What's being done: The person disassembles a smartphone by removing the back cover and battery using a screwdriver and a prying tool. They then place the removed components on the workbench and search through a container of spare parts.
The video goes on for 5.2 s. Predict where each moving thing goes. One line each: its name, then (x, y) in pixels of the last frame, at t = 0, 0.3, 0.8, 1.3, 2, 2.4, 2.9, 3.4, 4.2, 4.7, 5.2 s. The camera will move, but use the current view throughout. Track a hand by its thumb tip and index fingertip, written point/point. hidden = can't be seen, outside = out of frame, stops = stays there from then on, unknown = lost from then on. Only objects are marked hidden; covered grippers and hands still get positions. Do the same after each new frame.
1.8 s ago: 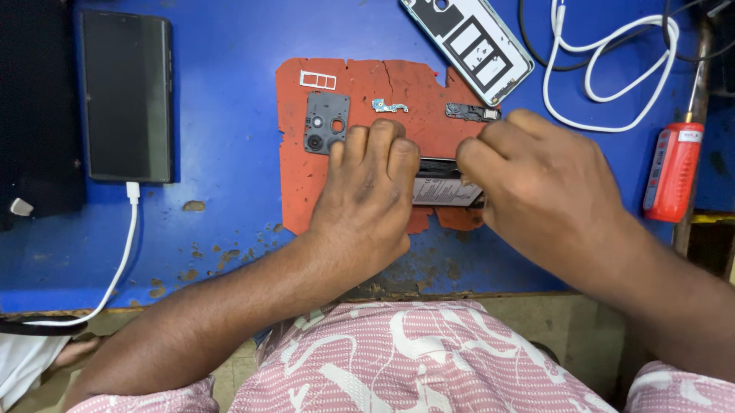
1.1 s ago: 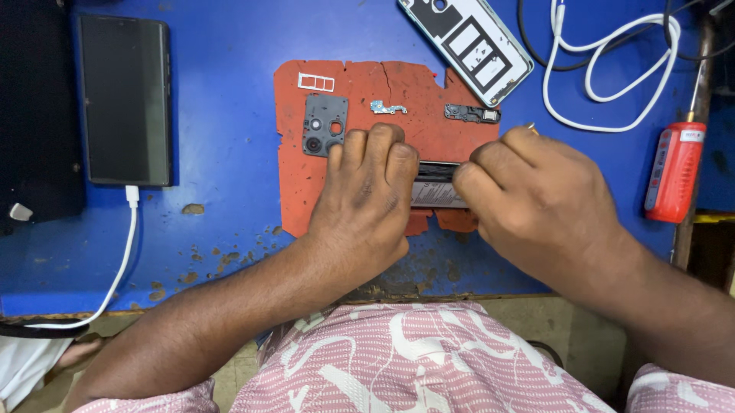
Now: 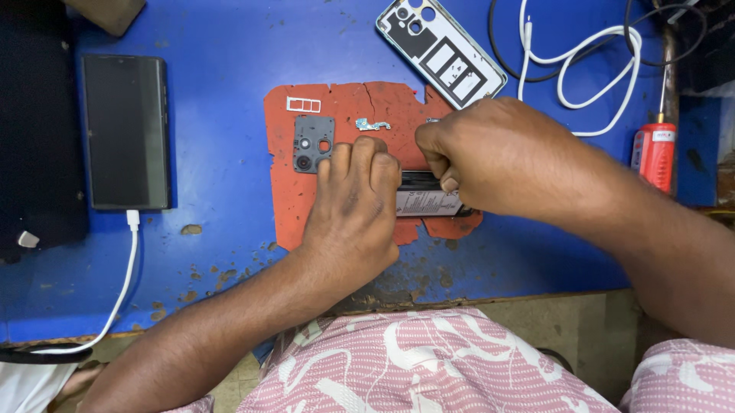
opened smartphone chassis: (402, 192) (404, 193) (402, 193) (402, 196) (410, 206) (412, 211) (401, 188) stops
silver phone battery: (425, 203) (426, 204) (426, 205) (428, 206) (430, 215) (429, 221) (420, 200) (421, 196) (421, 200) (421, 202) (423, 195)
left hand: (379, 218)/(391, 179) (374, 218)/(392, 178) (374, 216)/(391, 179) (373, 214)/(393, 179) (375, 216)/(411, 168) (397, 248)/(418, 182) (402, 221)/(406, 162) (391, 199)/(399, 169) (388, 197)/(400, 175) (396, 214)/(400, 171) (403, 226)/(396, 163)
right hand: (457, 178)/(451, 174) (451, 182)/(447, 172) (446, 184)/(452, 174) (444, 186)/(453, 175) (453, 190)/(454, 180) (447, 196)/(448, 185) (446, 173)/(440, 164) (459, 183)/(452, 174) (444, 181)/(444, 170) (465, 150)/(462, 143) (510, 203)/(500, 194)

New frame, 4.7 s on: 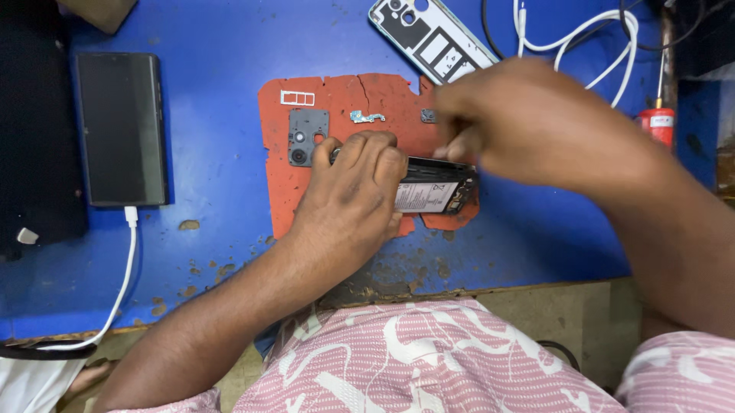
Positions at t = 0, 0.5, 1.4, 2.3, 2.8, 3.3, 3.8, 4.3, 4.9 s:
opened smartphone chassis: (404, 184) (402, 182) (386, 191) (391, 189) (391, 187) (393, 189) (384, 191) (384, 193) (388, 189)
silver phone battery: (420, 196) (422, 190) (410, 191) (414, 188) (414, 186) (414, 190) (407, 190) (414, 191) (460, 175)
steel scalpel blade: hidden (496, 194) hidden (521, 193) stops
left hand: (396, 209)/(398, 165) (403, 221)/(394, 157) (403, 228)/(377, 147) (379, 212)/(373, 153) (379, 218)/(366, 158) (381, 228)/(368, 163) (386, 229)/(364, 159) (393, 240)/(366, 156) (380, 227)/(368, 153)
right hand: (464, 143)/(461, 135) (512, 195)/(501, 186) (411, 228)/(383, 144) (410, 228)/(393, 142) (412, 227)/(392, 135) (411, 229)/(390, 140) (399, 234)/(384, 147) (403, 232)/(390, 158) (462, 216)/(459, 134)

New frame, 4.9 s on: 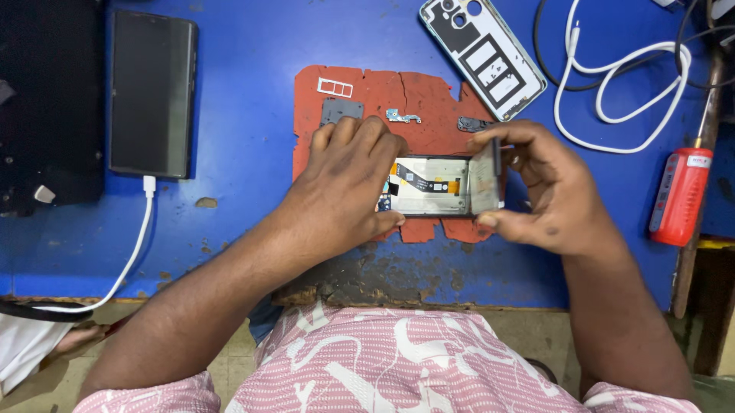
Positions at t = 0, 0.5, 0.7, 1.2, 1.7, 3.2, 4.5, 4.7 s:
silver phone battery: (486, 180) (519, 142) (487, 158) (434, 168) (438, 193) (484, 219) (500, 243) (498, 240)
small gold screwdriver: (560, 170) (560, 170) (560, 170) (560, 170) (560, 170) (560, 163) (513, 262) (499, 262)
left hand: (397, 224)/(397, 150) (416, 219)/(408, 146) (436, 185)/(426, 132) (420, 173)/(431, 155) (437, 196)/(416, 180) (447, 226)/(473, 191) (457, 308)/(481, 283) (458, 306)/(477, 282)
right hand: (484, 220)/(488, 142) (511, 154)/(495, 106) (470, 173)/(458, 146) (438, 192)/(432, 168) (427, 201)/(447, 193) (572, 178)/(582, 175) (514, 262)/(509, 252) (506, 261)/(501, 252)

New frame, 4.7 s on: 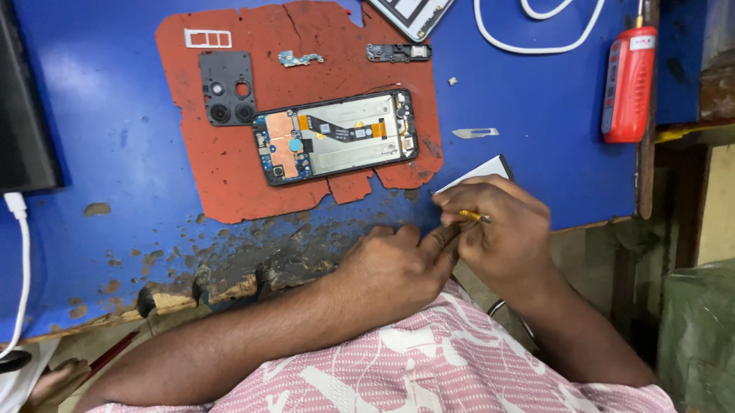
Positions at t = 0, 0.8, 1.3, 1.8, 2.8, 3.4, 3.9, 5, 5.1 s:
silver phone battery: (472, 181) (464, 189) (469, 185) (477, 189) (477, 187) (477, 193) (469, 203) (453, 142) (438, 147)
small gold screwdriver: (470, 215) (505, 178) (497, 184) (510, 210) (520, 224) (541, 159) (587, 139) (602, 193) (602, 193)
left hand: (432, 263)/(452, 233) (430, 261)/(456, 226) (434, 263)/(453, 229) (424, 259)/(448, 223) (423, 257)/(452, 218) (423, 258)/(451, 221) (436, 262)/(456, 223) (420, 150)/(428, 155) (410, 154)/(416, 163)
right hand: (482, 205)/(473, 198) (497, 167)/(496, 168) (489, 191)/(482, 178) (510, 200)/(503, 197) (521, 212)/(510, 209) (511, 160)/(511, 158) (548, 131)/(561, 132) (469, 153)/(466, 142) (460, 158)/(455, 144)

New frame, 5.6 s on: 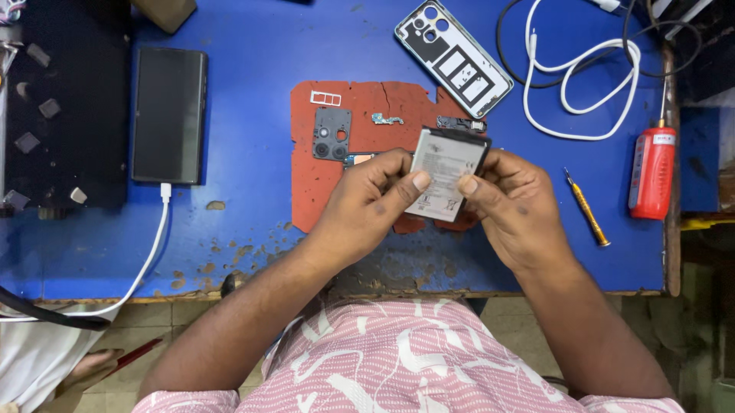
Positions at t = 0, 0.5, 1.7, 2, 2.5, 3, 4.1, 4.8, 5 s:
opened smartphone chassis: (396, 164) (396, 164) (396, 164) (396, 164) (396, 164) (400, 172) (365, 140) (380, 164) (383, 169)
silver phone battery: (446, 174) (432, 198) (422, 162) (297, 45) (246, 18) stops
left hand: (426, 178)/(431, 185) (421, 185)/(411, 200) (402, 177)/(411, 180) (303, 57)/(307, 46) (276, 58)/(283, 35) (380, 213)/(379, 128) (292, 101)/(372, 64) (331, 123)/(404, 129) (337, 125)/(403, 116)
right hand: (466, 181)/(459, 167) (452, 192)/(443, 175) (441, 203)/(429, 190) (478, 108)/(471, 97) (508, 91)/(508, 86) (468, 120)/(468, 108) (405, 157)/(392, 119) (409, 146)/(410, 132) (410, 149)/(413, 135)

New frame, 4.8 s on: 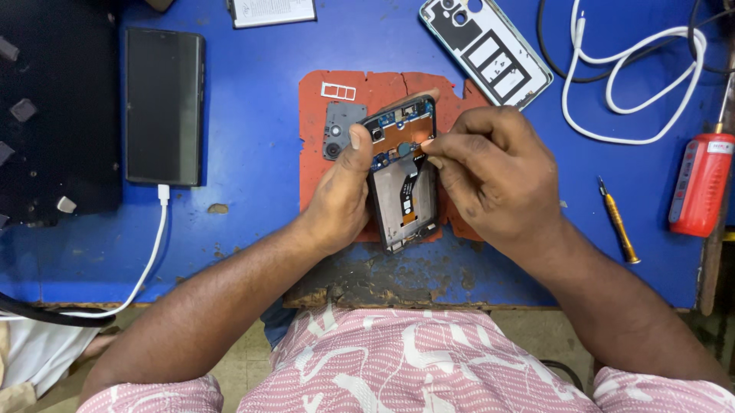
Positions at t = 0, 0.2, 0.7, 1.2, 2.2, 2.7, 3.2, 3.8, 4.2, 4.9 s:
opened smartphone chassis: (401, 174) (403, 180) (404, 187) (401, 184) (387, 173) (328, 129) (360, 128) (411, 107) (465, 88) (472, 84)
phone display panel with orange flex cable: hidden hidden hidden hidden hidden hidden hidden (325, 113) (352, 128) (326, 112)
left hand: (354, 130)/(428, 138) (360, 132)/(427, 125) (375, 140)/(434, 130) (360, 129)/(427, 127) (328, 104)/(408, 94) (233, 69)/(339, 61) (270, 102)/(320, 39) (343, 156)/(278, 35) (357, 168)/(288, 36) (349, 166)/(238, 28)
right hand: (433, 157)/(436, 143) (434, 160)/(438, 147) (435, 170)/(440, 158) (424, 185)/(438, 171) (417, 178)/(426, 170) (422, 247)/(425, 239) (383, 220)/(416, 119) (436, 203)/(542, 86) (497, 153)/(493, 88) (461, 188)/(533, 102)

